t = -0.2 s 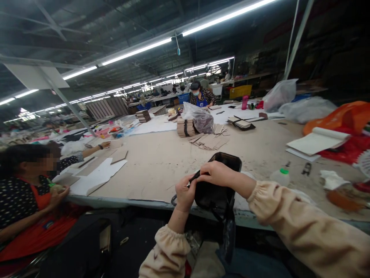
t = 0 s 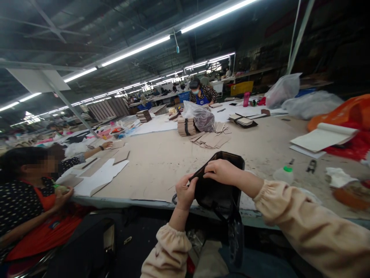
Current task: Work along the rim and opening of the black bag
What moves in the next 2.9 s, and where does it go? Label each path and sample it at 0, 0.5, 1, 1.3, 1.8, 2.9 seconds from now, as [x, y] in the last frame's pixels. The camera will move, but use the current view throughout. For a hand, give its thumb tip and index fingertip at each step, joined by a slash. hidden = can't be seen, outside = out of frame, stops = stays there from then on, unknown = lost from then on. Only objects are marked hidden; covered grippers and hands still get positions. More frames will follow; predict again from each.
right hand: [205, 175]/[207, 176] [203, 171]/[207, 172] [203, 170]/[204, 163] [203, 171]/[204, 167] [206, 172]/[202, 162] [208, 165]/[206, 161]

